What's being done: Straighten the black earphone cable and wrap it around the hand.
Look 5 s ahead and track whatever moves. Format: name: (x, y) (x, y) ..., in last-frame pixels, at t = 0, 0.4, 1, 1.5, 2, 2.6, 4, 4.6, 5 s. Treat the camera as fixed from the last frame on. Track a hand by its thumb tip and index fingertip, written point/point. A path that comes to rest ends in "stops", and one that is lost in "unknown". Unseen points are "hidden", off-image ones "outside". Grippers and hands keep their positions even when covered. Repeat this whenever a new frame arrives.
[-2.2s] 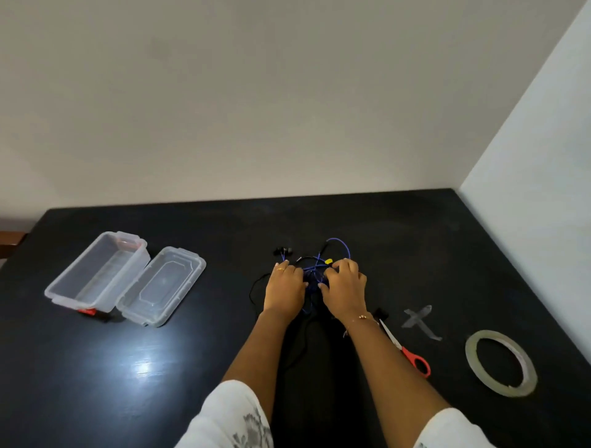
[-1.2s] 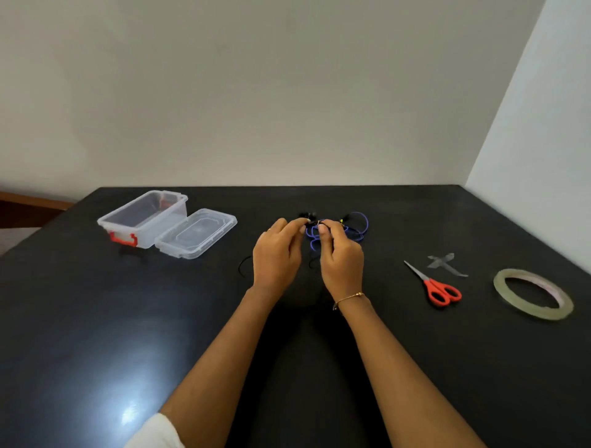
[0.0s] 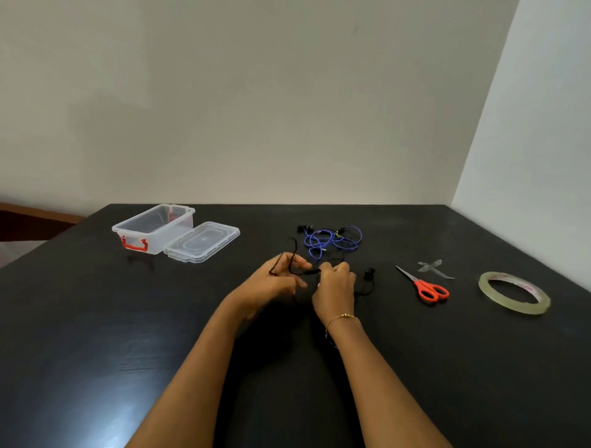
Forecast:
black earphone cable: (312, 271) (305, 275) (311, 279) (306, 285) (331, 263) (294, 264) (279, 280) (299, 276) (280, 261)
left hand: (294, 290)/(307, 268) (292, 261)/(298, 253) (244, 220)/(250, 217) (267, 251)/(266, 233) (278, 231)/(286, 224) (230, 267)/(201, 240) (232, 263)/(223, 275) (309, 262)/(310, 254) (256, 246)/(258, 255)
right hand: (325, 283)/(324, 270) (314, 276)/(302, 263) (341, 280)/(326, 284) (338, 252)/(340, 233) (303, 257)/(300, 260) (307, 261)/(308, 269) (313, 275)/(313, 276) (310, 266)/(307, 266) (336, 262)/(337, 267)

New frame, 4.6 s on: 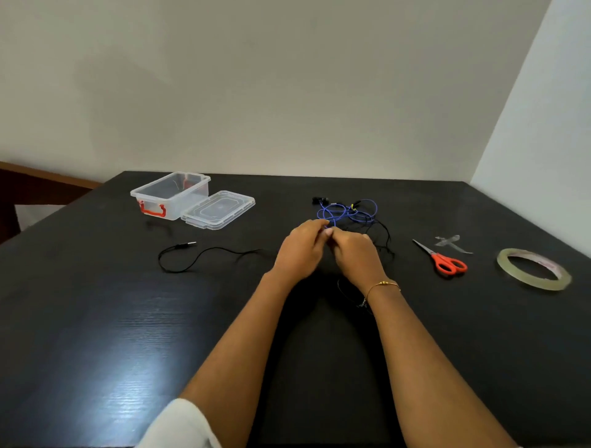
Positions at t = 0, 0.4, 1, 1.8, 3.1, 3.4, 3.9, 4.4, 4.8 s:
black earphone cable: (323, 238) (302, 224) (284, 230) (292, 233) (259, 260) (235, 265) (267, 239) (258, 251) (242, 245)
left hand: (329, 229)/(329, 222) (275, 212)/(276, 221) (326, 235)/(327, 212) (273, 223)/(265, 236) (323, 243)/(313, 245) (286, 232)/(276, 241) (253, 236)/(248, 228) (319, 244)/(318, 244) (307, 238)/(293, 254)
right hand: (329, 233)/(325, 233) (355, 230)/(355, 236) (336, 232)/(333, 228) (361, 243)/(353, 245) (329, 242)/(331, 241) (335, 244)/(339, 252) (340, 240)/(340, 246) (333, 243)/(331, 239) (343, 239)/(357, 258)

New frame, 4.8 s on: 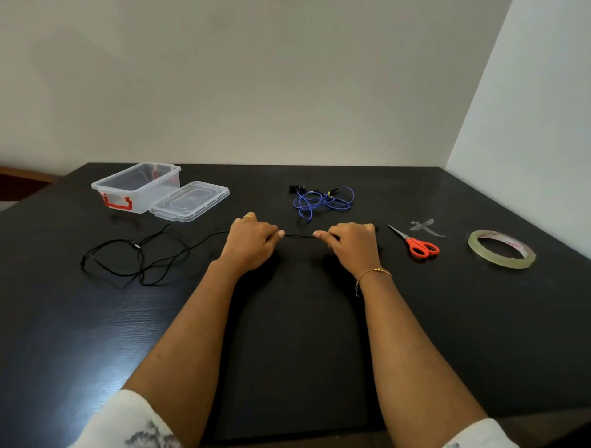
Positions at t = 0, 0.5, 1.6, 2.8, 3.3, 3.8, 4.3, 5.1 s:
black earphone cable: (212, 236) (244, 228) (251, 227) (175, 265) (244, 252) (285, 246) (285, 227) (332, 222)
left hand: (280, 227)/(267, 244) (234, 220)/(227, 229) (242, 219)/(233, 225) (146, 217)/(152, 210) (192, 250)/(184, 242) (216, 245)/(218, 242) (206, 224)/(210, 226) (242, 207)/(243, 201)
right hand: (317, 227)/(332, 245) (348, 224)/(343, 226) (360, 224)/(363, 226) (164, 273)/(172, 262) (298, 230)/(299, 219) (226, 248)/(222, 241) (303, 230)/(294, 225) (256, 222)/(247, 201)

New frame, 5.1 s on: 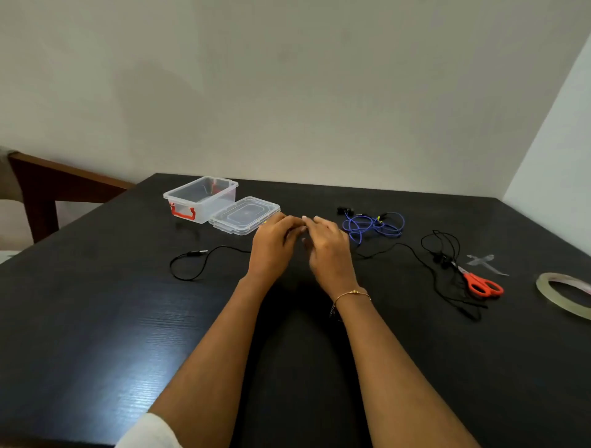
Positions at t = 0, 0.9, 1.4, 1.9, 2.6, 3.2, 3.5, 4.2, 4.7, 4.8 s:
black earphone cable: (388, 249) (390, 248) (398, 245) (384, 249) (381, 256) (383, 257) (377, 255) (353, 267) (329, 241) (324, 235)
left hand: (300, 227)/(301, 221) (301, 227)/(300, 219) (311, 241)/(308, 260) (291, 208)/(294, 198) (291, 221)/(303, 218) (312, 232)/(320, 246) (296, 211)/(304, 212) (265, 208)/(277, 205) (304, 232)/(321, 243) (310, 232)/(321, 250)
right hand: (310, 242)/(303, 221) (306, 234)/(302, 217) (365, 220)/(356, 227) (324, 241)/(320, 244) (312, 229)/(306, 227) (324, 225)/(320, 224) (318, 237)/(316, 246) (293, 246)/(287, 242) (337, 220)/(322, 217) (344, 217)/(330, 211)

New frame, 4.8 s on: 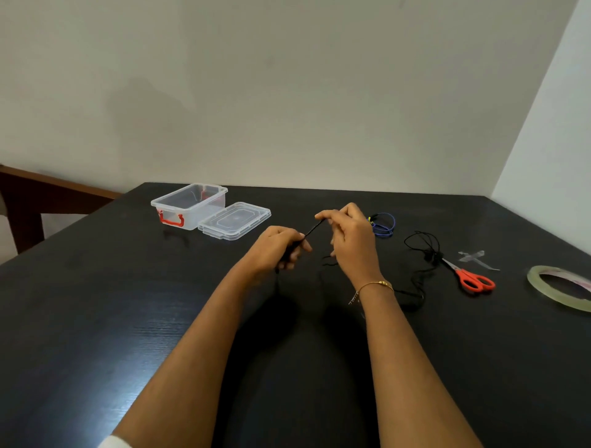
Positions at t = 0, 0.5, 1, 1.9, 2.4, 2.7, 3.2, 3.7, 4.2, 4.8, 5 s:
black earphone cable: (314, 236) (301, 244) (281, 248) (296, 231) (278, 235) (270, 240) (297, 239) (285, 228) (264, 229) (285, 229) (283, 237)
left hand: (300, 233)/(311, 251) (277, 203)/(278, 208) (255, 201)/(269, 201) (290, 219)/(289, 234) (242, 196)/(246, 197) (256, 198)/(267, 199) (299, 226)/(310, 242) (269, 198)/(277, 200) (244, 199)/(246, 188) (284, 220)/(292, 225) (286, 221)/(291, 237)
right hand: (333, 217)/(319, 212) (298, 236)/(290, 244) (281, 253)/(276, 257) (317, 227)/(316, 228) (289, 252)/(287, 257) (281, 251)/(273, 242) (313, 216)/(318, 216) (296, 236)/(294, 254) (274, 260)/(270, 258) (292, 229)/(290, 226) (292, 231)/(294, 231)

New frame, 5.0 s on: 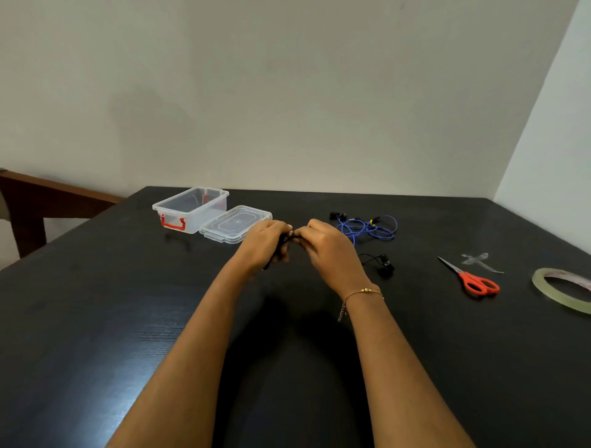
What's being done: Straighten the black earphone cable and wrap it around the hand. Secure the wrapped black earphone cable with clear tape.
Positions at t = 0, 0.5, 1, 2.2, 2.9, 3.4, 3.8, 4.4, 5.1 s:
black earphone cable: (284, 240) (278, 245) (250, 218) (293, 254) (292, 236) (394, 245) (434, 255) (408, 237) (379, 235)
roll of clear tape: (566, 290) (566, 290) (566, 290) (566, 290) (566, 290) (566, 290) (585, 290) (487, 246) (432, 246)
left hand: (288, 224)/(292, 240) (285, 227)/(279, 245) (234, 194)/(235, 191) (301, 232)/(294, 246) (285, 206)/(290, 218) (382, 224)/(386, 234) (423, 230)/(429, 242) (435, 229)/(426, 234) (407, 239)/(397, 231)
right hand: (293, 234)/(295, 234) (309, 230)/(313, 246) (268, 257)/(268, 258) (316, 237)/(313, 244) (283, 268)/(304, 229) (416, 267)/(413, 239) (514, 284)/(524, 272) (488, 253)/(489, 233) (424, 249)/(429, 228)

